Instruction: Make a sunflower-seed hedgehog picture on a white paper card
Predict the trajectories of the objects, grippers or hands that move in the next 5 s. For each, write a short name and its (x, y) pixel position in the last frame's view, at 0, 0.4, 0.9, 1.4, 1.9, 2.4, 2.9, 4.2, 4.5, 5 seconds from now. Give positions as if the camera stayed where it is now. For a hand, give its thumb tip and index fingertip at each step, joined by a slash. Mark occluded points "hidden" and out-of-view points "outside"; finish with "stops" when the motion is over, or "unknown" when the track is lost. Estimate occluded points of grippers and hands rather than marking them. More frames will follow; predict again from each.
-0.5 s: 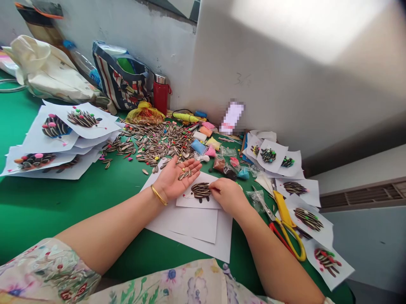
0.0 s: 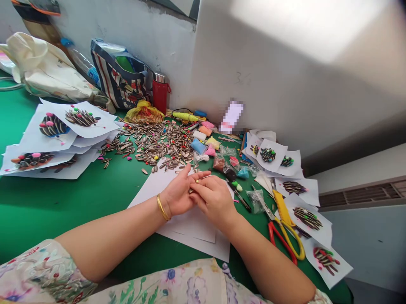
handful of striped sunflower seeds: (193, 186) (197, 181) (186, 169) (186, 170) (186, 171) (167, 155) hidden hidden hidden hidden
striped sunflower seed: hidden (214, 179) (212, 189) (210, 189) (209, 189) hidden hidden hidden hidden hidden
dark sunflower seed: hidden hidden hidden hidden hidden hidden hidden (188, 171) (208, 196) (218, 183)
left hand: (191, 165)/(210, 172) (188, 161)/(207, 167) (174, 153)/(192, 155) (174, 154)/(192, 156) (176, 155)/(193, 157) (167, 142)/(172, 143) (168, 151)/(162, 144) (191, 159)/(191, 168) (213, 181)/(205, 193) (186, 154)/(187, 164)
right hand: (193, 193)/(189, 188) (216, 181)/(211, 183) (218, 190)/(215, 192) (215, 191)/(211, 194) (214, 191)/(209, 193) (220, 182)/(215, 182) (219, 182)/(213, 183) (216, 181)/(212, 181) (209, 186)/(206, 184) (220, 185)/(214, 181)

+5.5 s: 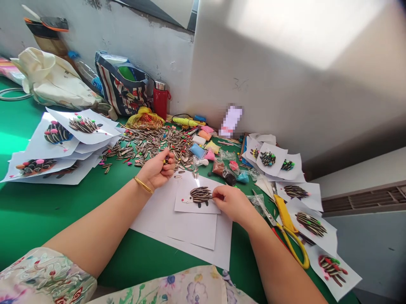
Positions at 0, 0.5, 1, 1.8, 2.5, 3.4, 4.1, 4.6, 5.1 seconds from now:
left hand: (169, 149)/(171, 155) (169, 150)/(171, 155) (169, 150)/(171, 156) (166, 148)/(165, 152) (195, 185)/(201, 187) (201, 194)/(210, 193) (194, 188)/(206, 189) (200, 193)/(210, 195) (202, 197)/(209, 196)

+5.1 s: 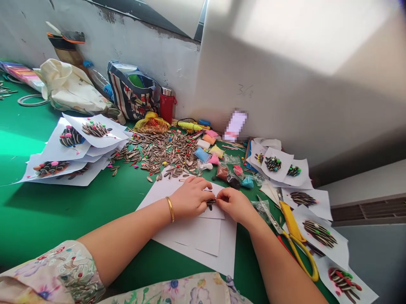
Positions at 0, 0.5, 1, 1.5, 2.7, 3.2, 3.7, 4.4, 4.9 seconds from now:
left hand: (206, 201)/(214, 200) (206, 200)/(213, 200) (206, 200)/(214, 201) (202, 194)/(213, 191) (199, 188)/(210, 188) (195, 189)/(205, 195) (195, 188)/(205, 193) (194, 183)/(204, 182) (195, 192)/(196, 194)
right hand: (219, 200)/(218, 203) (218, 199)/(216, 202) (218, 198)/(216, 202) (218, 198)/(216, 202) (218, 197)/(215, 200) (215, 199)/(206, 194) (218, 197)/(208, 194) (224, 194)/(214, 185) (224, 195)/(214, 188)

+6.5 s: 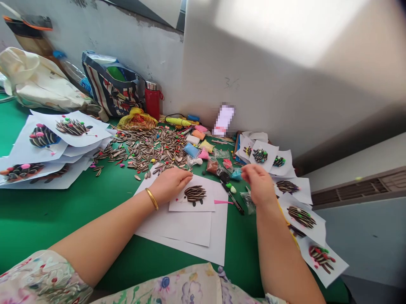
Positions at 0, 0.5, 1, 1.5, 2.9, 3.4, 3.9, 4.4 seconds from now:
bright green clay lump: (229, 185) (230, 182) (199, 187) (197, 182) (190, 175) (199, 185) (201, 184) (202, 186)
pale green clay lump: (233, 190) (220, 191) (203, 193) (203, 186) hidden hidden hidden hidden
left hand: (191, 178)/(192, 178) (191, 178)/(193, 178) (199, 190)/(203, 184) (198, 185)/(199, 183) (195, 176)/(193, 173) (201, 183)/(201, 183) (203, 186)/(200, 184) (202, 189)/(206, 184)
right hand: (252, 166)/(243, 172) (232, 181)/(233, 184) (200, 186)/(206, 185) (201, 189)/(204, 185) (212, 184)/(205, 181) (200, 188)/(198, 182) (201, 188)/(200, 181) (202, 188)/(203, 187)

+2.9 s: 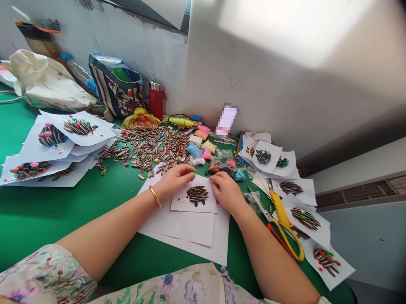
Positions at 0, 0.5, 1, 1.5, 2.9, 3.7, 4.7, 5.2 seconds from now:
bright green clay lump: (193, 175) (202, 185) (204, 184) (205, 185) (211, 182) (206, 188) (205, 190) (212, 178)
left hand: (197, 175)/(196, 173) (204, 182)/(203, 183) (206, 186)/(203, 183) (205, 188)/(208, 183) (205, 185)/(204, 182) (203, 188)/(209, 184) (204, 190)/(201, 190) (200, 181)/(199, 184)
right hand: (215, 184)/(208, 180) (203, 188)/(201, 182) (204, 187)/(203, 181) (205, 188)/(206, 186) (207, 186)/(208, 183) (206, 189)/(203, 189) (204, 190)/(204, 193) (213, 183)/(211, 183)

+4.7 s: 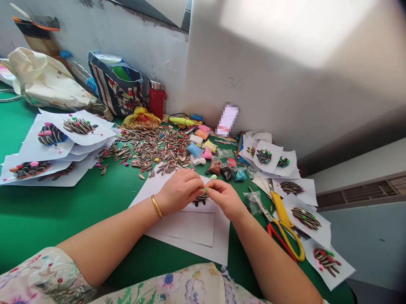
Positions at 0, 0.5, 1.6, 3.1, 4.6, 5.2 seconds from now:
bright green clay lump: (206, 190) (213, 178) (205, 184) (215, 185) (212, 189) (209, 188)
tiny green clay piece: hidden (202, 180) (202, 179) (194, 172) (202, 183) (195, 173)
left hand: (205, 190)/(202, 190) (201, 181)/(199, 183) (205, 183)/(202, 182) (196, 170)/(199, 172) (204, 181)/(200, 190) (197, 177)/(197, 182)
right hand: (205, 190)/(205, 193) (214, 183)/(212, 183) (205, 186)/(201, 183) (216, 188)/(212, 183) (210, 189)/(205, 185) (212, 188)/(208, 186)

